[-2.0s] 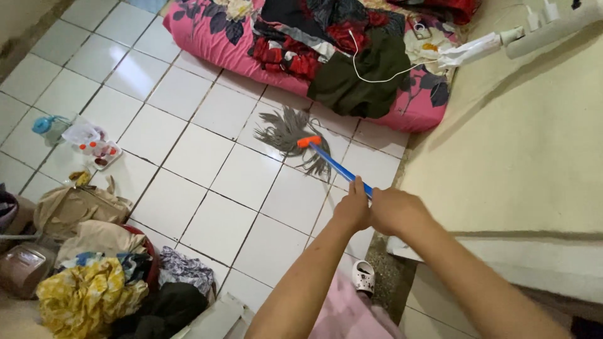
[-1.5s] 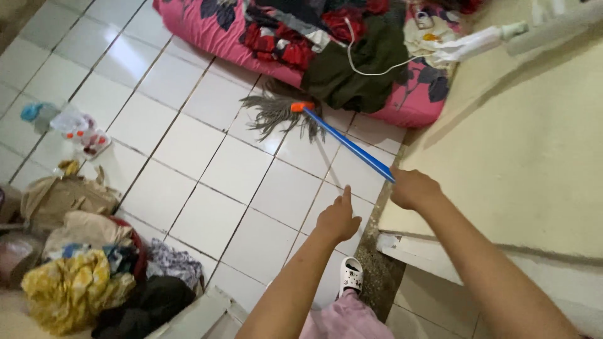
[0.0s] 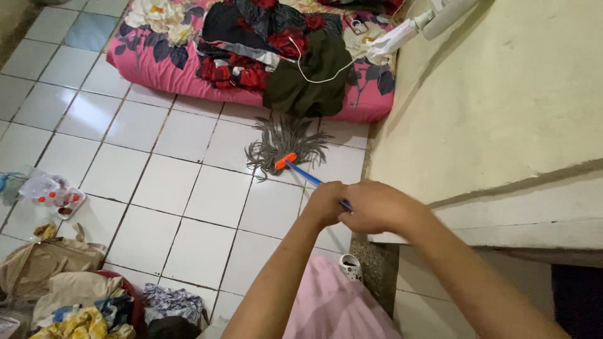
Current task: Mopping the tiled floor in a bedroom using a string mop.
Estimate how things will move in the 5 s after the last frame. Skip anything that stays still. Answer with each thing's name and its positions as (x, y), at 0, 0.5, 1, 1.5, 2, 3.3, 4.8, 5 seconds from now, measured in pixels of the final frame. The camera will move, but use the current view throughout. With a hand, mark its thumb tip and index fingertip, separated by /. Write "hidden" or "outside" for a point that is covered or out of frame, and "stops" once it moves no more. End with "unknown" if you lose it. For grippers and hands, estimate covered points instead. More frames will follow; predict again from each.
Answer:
string mop with blue handle: (289, 165) (310, 175) (382, 144) (367, 158) (267, 191) (194, 221) (203, 217) (201, 221)
left hand: (349, 204)/(347, 198) (398, 200)/(386, 193) (425, 198)/(417, 192) (415, 190)/(409, 186) (312, 181)/(306, 180) (254, 189)/(257, 189) (267, 195)/(263, 193) (270, 201)/(266, 201)
right hand: (350, 218)/(356, 213) (407, 188)/(416, 214) (428, 199)/(429, 205) (418, 189)/(424, 195) (302, 183)/(312, 188) (223, 199)/(231, 206) (241, 202)/(243, 199) (252, 208)/(254, 208)

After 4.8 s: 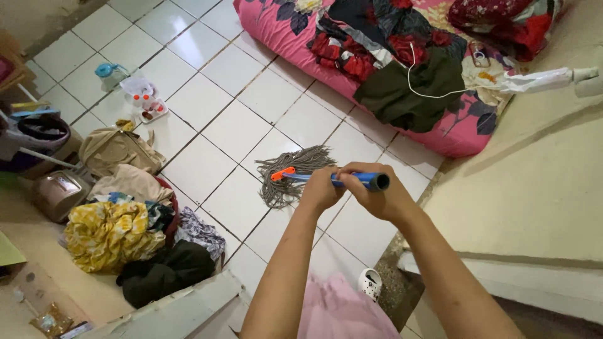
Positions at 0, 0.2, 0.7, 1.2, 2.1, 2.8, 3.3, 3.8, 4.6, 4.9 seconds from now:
string mop with blue handle: (289, 175) (284, 178) (204, 224) (236, 220) (470, 211) (318, 313) outside (318, 319) (481, 268) (437, 276)
left hand: (347, 182)/(343, 179) (347, 189)/(342, 188) (293, 225)/(282, 227) (321, 229)/(290, 210) (484, 238)/(478, 225) (364, 289)/(361, 282) (322, 321)/(314, 321) (397, 306)/(387, 298) (504, 307)/(499, 294) (479, 305)/(471, 290)
right hand: (343, 177)/(341, 176) (345, 188)/(342, 188) (296, 234)/(290, 232) (334, 232)/(331, 237) (521, 255)/(521, 253) (388, 338)/(379, 330) outside outside outside outside

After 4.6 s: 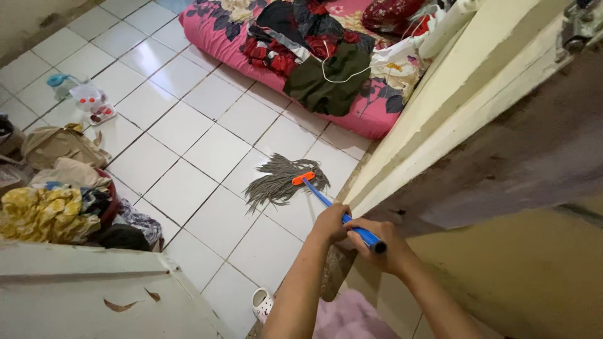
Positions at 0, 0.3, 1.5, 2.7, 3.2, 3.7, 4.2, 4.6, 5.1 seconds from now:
string mop with blue handle: (307, 183) (273, 192) (144, 210) (241, 114) (127, 145) (96, 181) (161, 165) (260, 162) (257, 191)
left hand: (350, 226)/(347, 216) (327, 225)/(323, 215) (236, 231)/(206, 219) (282, 168)/(284, 161) (195, 169)/(194, 169) (185, 173)/(186, 171) (260, 174)/(246, 160) (347, 178)/(332, 174) (316, 192)/(313, 193)
right hand: (351, 235)/(348, 226) (323, 232)/(321, 227) (205, 237)/(204, 232) (265, 164)/(265, 158) (164, 171)/(164, 167) (137, 161)/(142, 164) (237, 146)/(238, 157) (345, 147)/(340, 158) (307, 161)/(310, 185)

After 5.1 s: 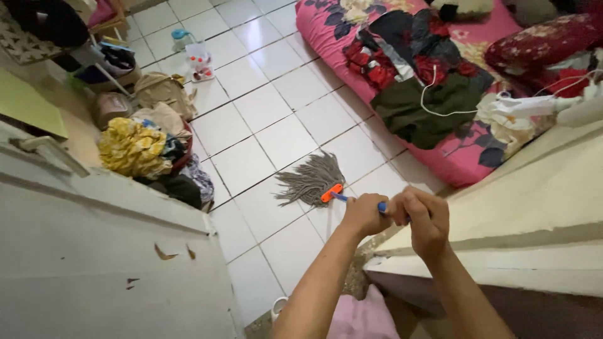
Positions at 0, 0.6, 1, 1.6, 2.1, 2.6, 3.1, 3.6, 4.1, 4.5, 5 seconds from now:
string mop with blue handle: (335, 195) (168, 240) (162, 241) (230, 244) (363, 250) (307, 291) (204, 319) (227, 300) (387, 269) (385, 295) outside
left hand: (390, 217)/(384, 216) (253, 218)/(252, 226) (254, 216)/(250, 225) (325, 246)/(320, 226) (428, 272)/(419, 269) (391, 298)/(380, 297) (289, 307)/(280, 305) (311, 306)/(305, 297) (420, 334)/(418, 310) outside/(422, 327) outside
right hand: (411, 193)/(402, 217) (241, 188)/(245, 213) (239, 195)/(241, 216) (330, 238)/(331, 265) (473, 296)/(464, 316) (430, 330)/(415, 337) outside outside outside outside outside

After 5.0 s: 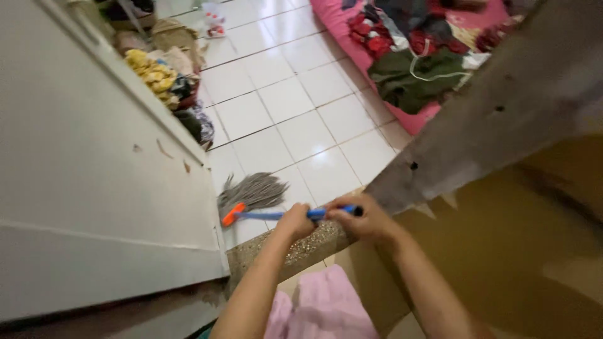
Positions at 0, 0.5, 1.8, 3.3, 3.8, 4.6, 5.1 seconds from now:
string mop with blue handle: (243, 215) (253, 225) (231, 258) (310, 310) (205, 337) outside outside
left hand: (314, 223)/(310, 217) (321, 234)/(312, 221) (309, 263)/(305, 257) (344, 327)/(341, 312) outside/(270, 329) outside outside
right hand: (331, 216)/(325, 213) (327, 239)/(327, 248) (318, 268)/(314, 266) outside outside outside outside

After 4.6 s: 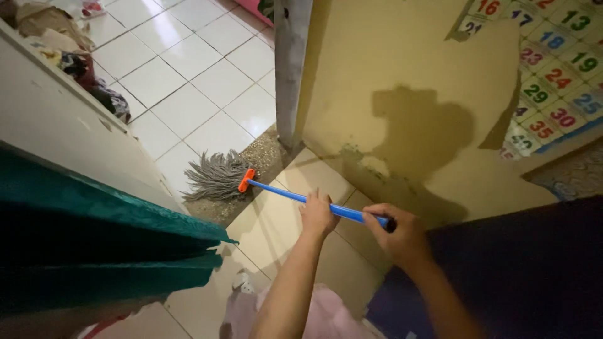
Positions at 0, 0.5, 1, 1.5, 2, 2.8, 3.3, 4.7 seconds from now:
string mop with blue handle: (254, 184) (225, 234) (207, 147) (227, 132) (214, 113) (230, 88) (249, 111) (150, 159)
left hand: (342, 214)/(328, 206) (303, 246)/(299, 244) (287, 171)/(283, 165) (278, 199)/(276, 179) (261, 182)/(261, 167) (271, 147)/(260, 129) (292, 161)/(298, 149) (240, 177)/(241, 162)
right hand: (367, 218)/(368, 212) (321, 259)/(325, 250) (296, 187)/(304, 183) (281, 201)/(283, 200) (266, 189)/(267, 180) (293, 138)/(293, 136) (298, 162)/(299, 162) (227, 170)/(231, 159)

